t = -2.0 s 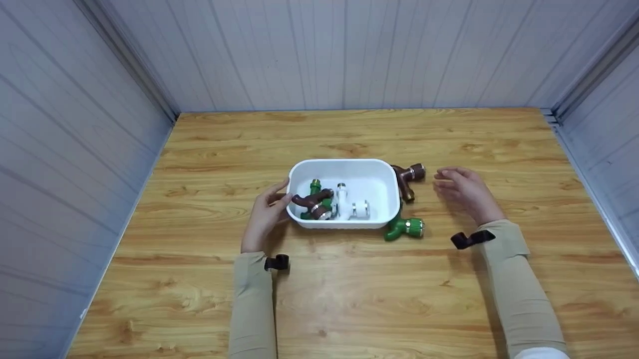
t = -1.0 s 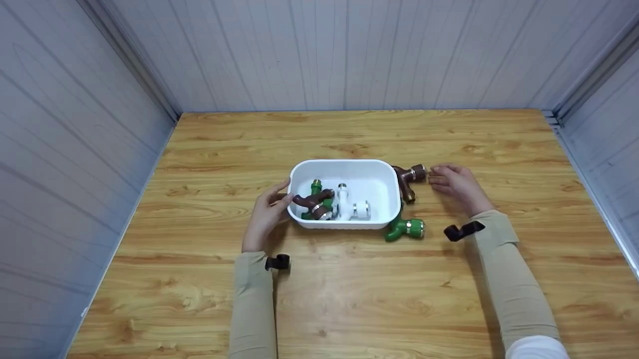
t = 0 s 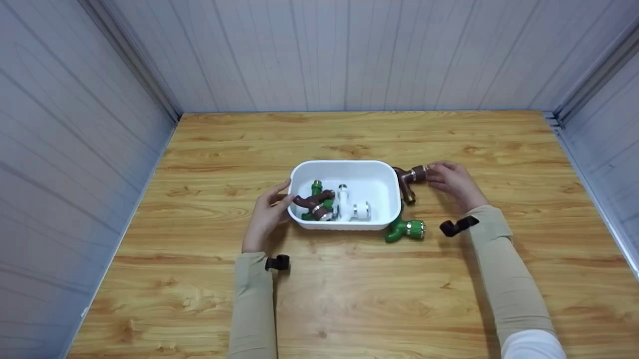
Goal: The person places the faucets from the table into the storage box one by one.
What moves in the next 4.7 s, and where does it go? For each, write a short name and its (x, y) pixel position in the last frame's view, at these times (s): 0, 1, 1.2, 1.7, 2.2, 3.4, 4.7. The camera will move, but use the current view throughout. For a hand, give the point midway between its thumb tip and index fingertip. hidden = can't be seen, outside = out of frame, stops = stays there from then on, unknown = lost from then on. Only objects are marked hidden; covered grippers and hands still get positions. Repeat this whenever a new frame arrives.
brown faucet: (407, 179) (407, 179) (407, 180) (407, 180) (409, 180) (412, 181) (420, 183)

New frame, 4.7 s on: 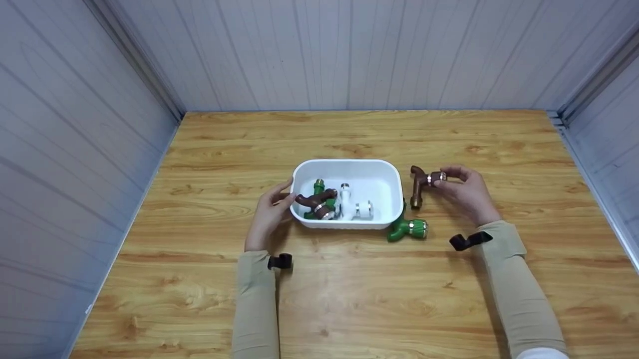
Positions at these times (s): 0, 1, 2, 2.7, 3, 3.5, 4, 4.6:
brown faucet: (422, 182) (431, 184) (427, 185) (416, 183) (413, 180) (406, 180) (395, 181) (382, 182)
right hand: (434, 175) (446, 178) (441, 179) (432, 177) (430, 175) (422, 174) (411, 174) (397, 174)

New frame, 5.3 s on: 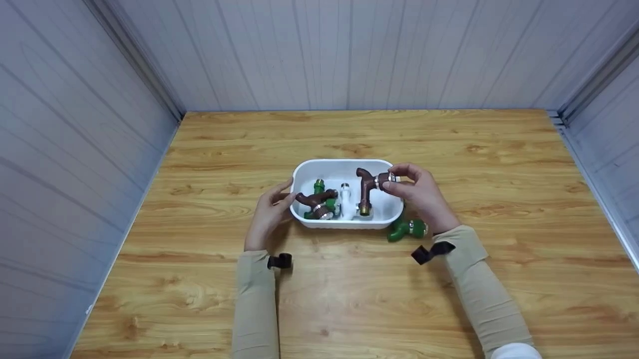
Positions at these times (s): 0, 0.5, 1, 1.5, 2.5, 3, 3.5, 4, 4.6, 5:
brown faucet: (370, 184) (366, 186) (365, 187) (362, 188) (354, 189) (350, 191) stops
right hand: (382, 177) (378, 179) (376, 180) (373, 180) (364, 182) (360, 184) stops

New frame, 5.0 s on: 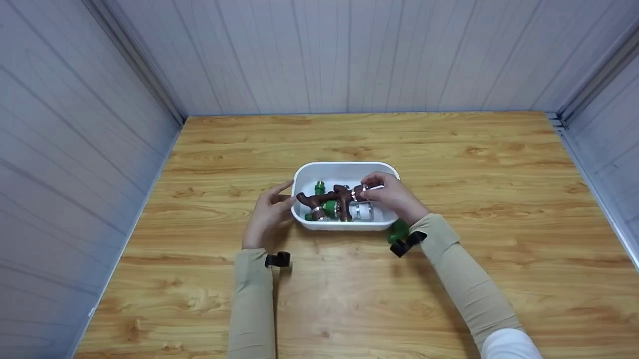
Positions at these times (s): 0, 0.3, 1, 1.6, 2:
right hand: (358, 188) (359, 188) (362, 182) (371, 181) (372, 181)

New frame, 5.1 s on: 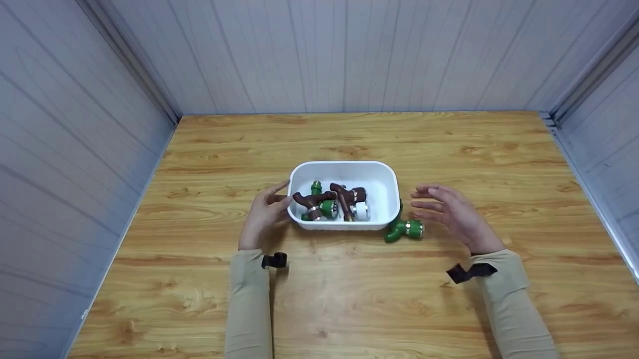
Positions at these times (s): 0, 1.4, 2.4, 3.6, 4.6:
right hand: (420, 188) (431, 196) (421, 203) (413, 216) (409, 224)

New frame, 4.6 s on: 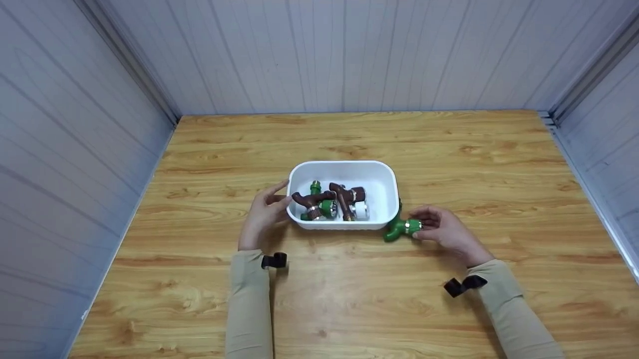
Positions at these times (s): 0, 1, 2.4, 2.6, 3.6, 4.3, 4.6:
green faucet: (400, 226) (403, 226) (412, 227) (414, 226) (422, 218) (420, 216) (418, 212)
right hand: (409, 223) (411, 220) (424, 221) (427, 219) (436, 213) (435, 211) (433, 209)

